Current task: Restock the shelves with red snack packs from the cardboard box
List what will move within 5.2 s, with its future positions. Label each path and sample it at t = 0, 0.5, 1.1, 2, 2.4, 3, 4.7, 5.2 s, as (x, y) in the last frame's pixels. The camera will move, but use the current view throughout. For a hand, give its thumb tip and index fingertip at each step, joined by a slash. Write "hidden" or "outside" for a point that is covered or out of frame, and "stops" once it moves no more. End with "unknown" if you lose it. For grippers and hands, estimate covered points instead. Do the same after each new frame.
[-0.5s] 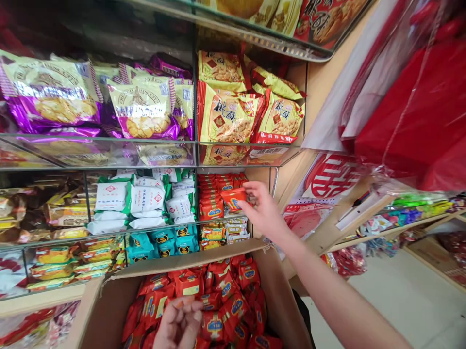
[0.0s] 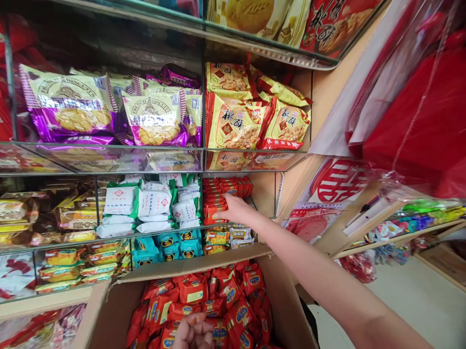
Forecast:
red snack pack: hidden hidden hidden (221, 307) (215, 327) (229, 298) (237, 189) (238, 195)
right hand: (214, 217)/(218, 198) (213, 222)/(218, 198) (220, 328)/(220, 304) (242, 285)/(239, 300) (220, 336)/(222, 298) (241, 297)/(240, 289) (235, 196)/(241, 186) (239, 217)/(236, 218)

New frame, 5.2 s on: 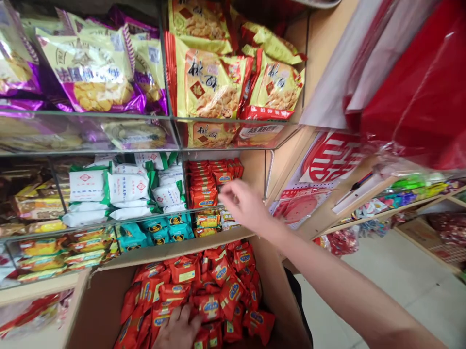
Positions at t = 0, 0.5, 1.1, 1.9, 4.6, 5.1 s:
red snack pack: hidden (211, 303) (196, 305) (194, 283) (222, 180) (225, 183)
left hand: (180, 340)/(201, 316) (212, 298)/(198, 272) (173, 274)/(179, 281) (202, 302)/(185, 263) unknown
right hand: (223, 201)/(221, 202) (208, 271)/(210, 283) (212, 270)/(212, 285) (206, 294)/(202, 295) (221, 186)/(230, 171) (223, 281)/(222, 285)

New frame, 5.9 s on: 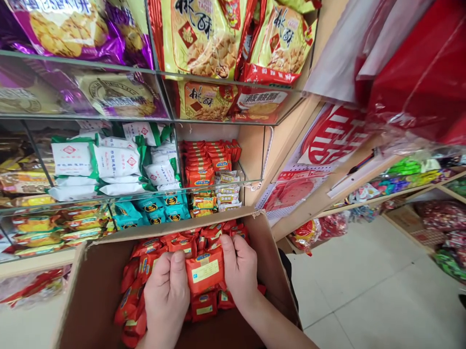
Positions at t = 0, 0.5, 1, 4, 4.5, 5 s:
red snack pack: (205, 271) (208, 261) (202, 260) (222, 168) stops
red snack pack: hidden hidden hidden (217, 268) (204, 276) (211, 265)
left hand: (183, 256)/(187, 270) (195, 251)/(210, 260) (192, 258)/(194, 245) (206, 284)/(211, 268) (193, 252)/(192, 239) (196, 256)/(197, 249)
right hand: (224, 240)/(230, 260) (217, 254)/(229, 265) (223, 247)/(221, 239) (221, 283)/(214, 257) (219, 258)/(214, 263) (226, 246)/(229, 260)

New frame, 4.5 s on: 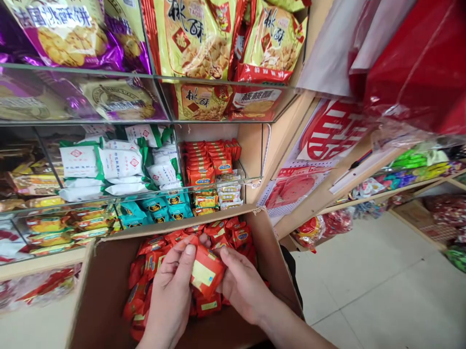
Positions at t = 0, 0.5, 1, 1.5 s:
red snack pack: (205, 269) (212, 260) (213, 267) (211, 268)
left hand: (194, 247)/(193, 235) (198, 251)/(199, 244) (194, 259)/(196, 266) (212, 275)/(208, 244)
right hand: (219, 252)/(214, 257) (226, 241)/(229, 254) (232, 237)/(232, 253) (218, 251)/(219, 267)

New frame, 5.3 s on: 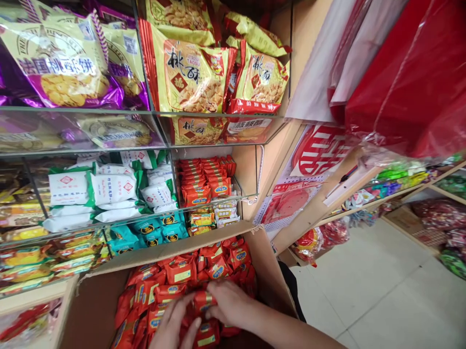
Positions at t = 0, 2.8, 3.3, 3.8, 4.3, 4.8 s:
red snack pack: (203, 301) (217, 187) (217, 186) (223, 192) stops
red snack pack: hidden hidden hidden (212, 314) (205, 291) (206, 294)
right hand: (206, 322)/(207, 300) (217, 199)/(220, 179) (216, 193)/(221, 181) (213, 296)/(213, 285) (218, 260)/(221, 274) (223, 261)/(227, 276)

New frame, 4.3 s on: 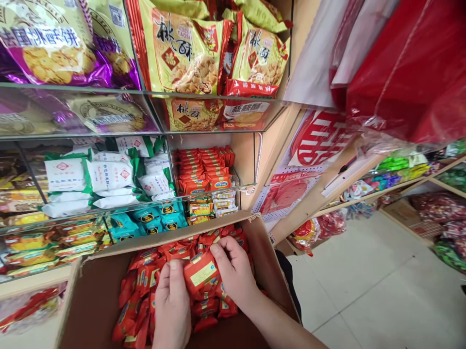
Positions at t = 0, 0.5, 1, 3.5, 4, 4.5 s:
red snack pack: (202, 274) (203, 278) (211, 274) (218, 181) stops
left hand: (180, 257)/(184, 259) (183, 265)/(184, 280) (179, 255)/(190, 259) unknown
right hand: (214, 246)/(217, 259) (219, 247)/(223, 261) (210, 264)/(216, 272) (213, 201)/(209, 198) (208, 245)/(201, 239) (204, 257)/(203, 263)

